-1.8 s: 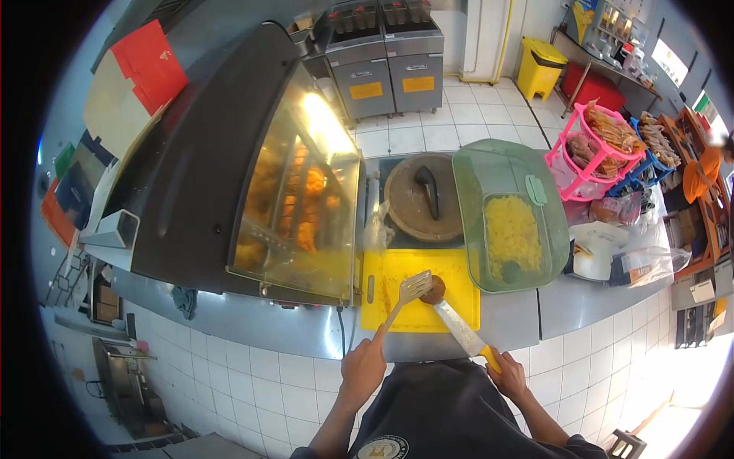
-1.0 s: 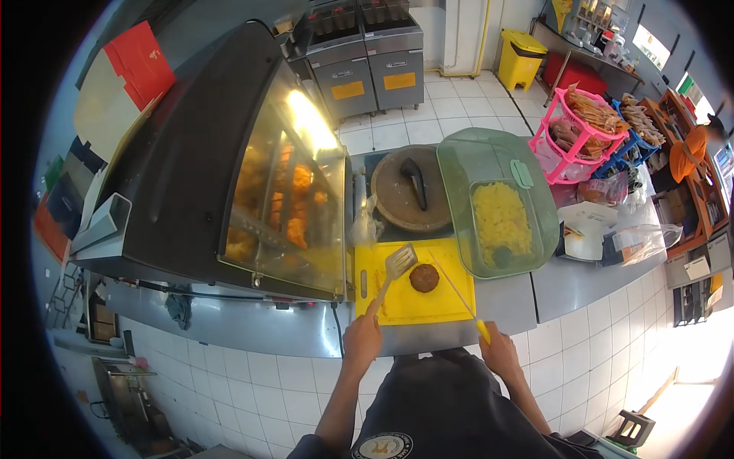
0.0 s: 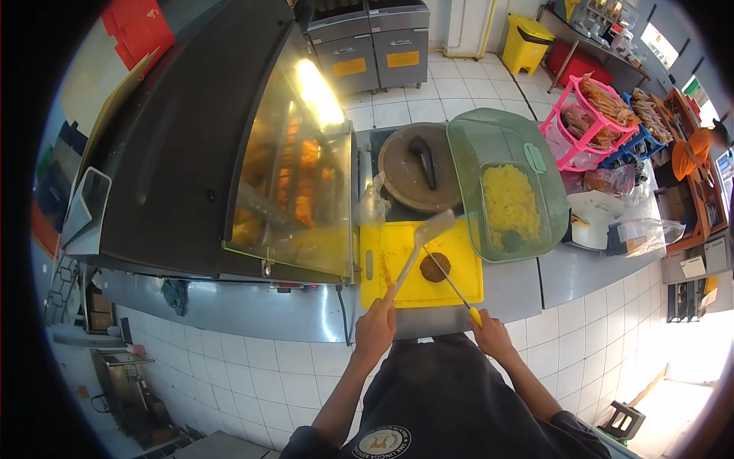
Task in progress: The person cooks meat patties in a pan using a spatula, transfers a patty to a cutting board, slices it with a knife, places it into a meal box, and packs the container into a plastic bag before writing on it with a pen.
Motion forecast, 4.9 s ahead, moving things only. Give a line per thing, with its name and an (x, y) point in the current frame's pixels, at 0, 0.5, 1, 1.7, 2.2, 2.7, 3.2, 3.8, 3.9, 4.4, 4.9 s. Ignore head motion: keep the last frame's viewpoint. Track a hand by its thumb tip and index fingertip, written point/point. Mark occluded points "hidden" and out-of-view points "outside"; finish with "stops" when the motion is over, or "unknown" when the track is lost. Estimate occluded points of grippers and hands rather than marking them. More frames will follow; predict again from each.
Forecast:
slotted spatula: (413, 255) (413, 269) (393, 288) (391, 290) (387, 297) (388, 297) (388, 293) (398, 301) (398, 301) (395, 305) (402, 304)
yellow-handled knife: (454, 287) (454, 284) (450, 280) (450, 274) (441, 281) (441, 282) (453, 274) (450, 275) (451, 274) (468, 273) (474, 280)
left hand: (392, 307)/(393, 285) (395, 313)/(395, 296) (383, 332)/(379, 315) (382, 336)/(377, 319) (379, 341)/(374, 325) (379, 340)/(374, 325) (380, 338)/(374, 322) (389, 346)/(382, 330) (390, 347)/(383, 330) (397, 350)/(388, 336) (412, 349)/(400, 336)
right hand: (472, 320)/(481, 318) (472, 314)/(485, 317) (471, 315)/(483, 317) (471, 309)/(475, 315) (463, 311)/(469, 320) (460, 313)/(468, 317) (479, 306)/(485, 312) (472, 303)/(481, 308) (472, 303)/(481, 308) (493, 303)/(495, 308) (503, 297)/(504, 316)

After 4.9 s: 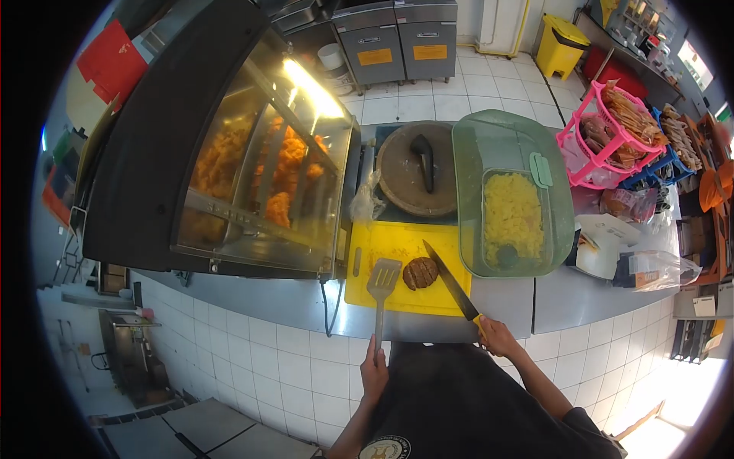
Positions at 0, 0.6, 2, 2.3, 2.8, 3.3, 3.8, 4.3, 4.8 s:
slotted spatula: (380, 306) (389, 314) (378, 296) (399, 302) (382, 311) (389, 324) (387, 331) (450, 372) (591, 336)
yellow-handled knife: (458, 294) (460, 292) (458, 311) (455, 313) (447, 321) (440, 322) (440, 330) (476, 381) (560, 357)
round meat patty: (420, 273) (420, 273) (420, 277) (422, 277) (419, 275) (419, 277) (425, 286) (472, 338) (577, 301)
left hand: (381, 353)/(373, 337) (392, 361)/(384, 348) (382, 342)/(373, 326) (392, 350)/(385, 334) (376, 347)/(376, 331) (385, 344)/(389, 329) (370, 341)/(378, 325) (410, 375)/(417, 361) (539, 328)/(540, 313)
right hand: (484, 317)/(484, 336) (487, 311)/(488, 331) (484, 317)/(485, 340) (480, 320)/(481, 343) (467, 330)/(464, 352) (460, 334)/(456, 355) (459, 344)/(454, 367) (490, 396)/(477, 418) (568, 371)/(544, 388)

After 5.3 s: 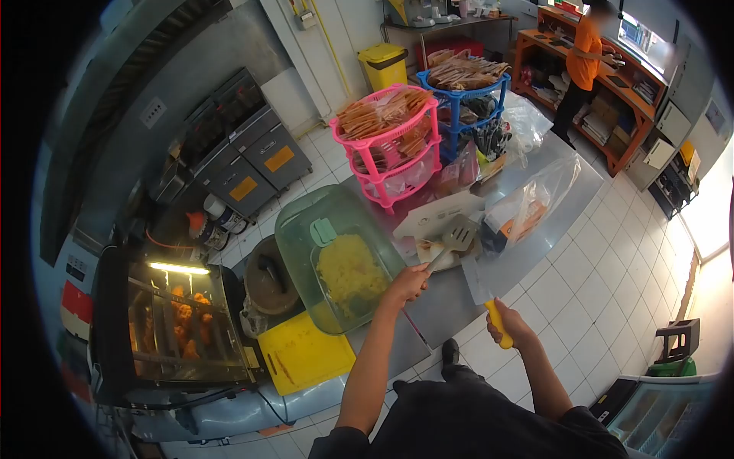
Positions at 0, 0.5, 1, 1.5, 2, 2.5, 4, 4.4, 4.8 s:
slotted spatula: (443, 255) (443, 251) (279, 358) (281, 369) (288, 349) (295, 350) stops
yellow-handled knife: (481, 287) (507, 329) (355, 353) (306, 347) (314, 345) stops
orange cardboard meal box: (440, 239) (440, 239) (440, 239) (440, 239) (440, 239) (452, 258) (446, 295) stops
left hand: (427, 273)/(428, 265) (426, 275)/(427, 265) (287, 396)/(289, 384) (297, 393)/(293, 387) (307, 372)/(294, 364) (441, 214)/(436, 196) (435, 299)/(427, 298) (425, 310)/(428, 310) (441, 311)/(432, 310)
right hand: (500, 299)/(492, 324) (537, 362)/(538, 386) (391, 375)/(404, 374) (335, 366)/(335, 355) (439, 298)/(443, 295) (486, 260)/(485, 255) (463, 264)/(464, 262) (467, 260)/(473, 264) (473, 270)/(471, 264)

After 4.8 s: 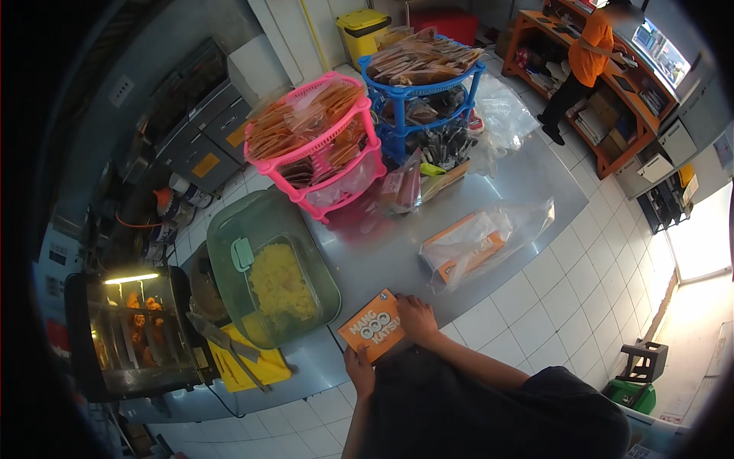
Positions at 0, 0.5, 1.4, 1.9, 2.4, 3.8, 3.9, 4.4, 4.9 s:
black pen: hidden hidden hidden (463, 161) (515, 149) (483, 215) (480, 210) stops
clear plastic bag with a box inside: (476, 243) (476, 243) (476, 243) (476, 243) (473, 248) (455, 253) stops
left hand: (361, 348)/(354, 341) (380, 354)/(371, 335) (441, 327)/(437, 318) (469, 232)/(454, 215) (480, 249)/(470, 242) (456, 247)/(437, 235) (462, 246)/(438, 235) (479, 238)/(441, 234) (473, 250)/(446, 246)
right hand: (399, 309)/(400, 300) (403, 339)/(387, 324) (483, 170)/(476, 159) (458, 163)/(457, 162) (524, 118)/(514, 142) (474, 225)/(466, 223) (475, 224)/(465, 222) (470, 230)/(461, 231) (471, 229)/(464, 228)

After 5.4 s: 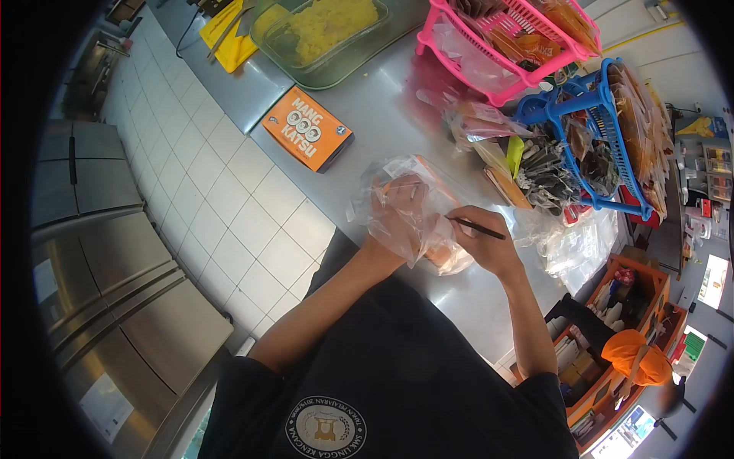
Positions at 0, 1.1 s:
black pen: (475, 227) (490, 246)
left hand: (437, 219)/(423, 186) (456, 245)/(440, 196)
right hand: (457, 225)/(456, 214) (472, 242)/(466, 232)

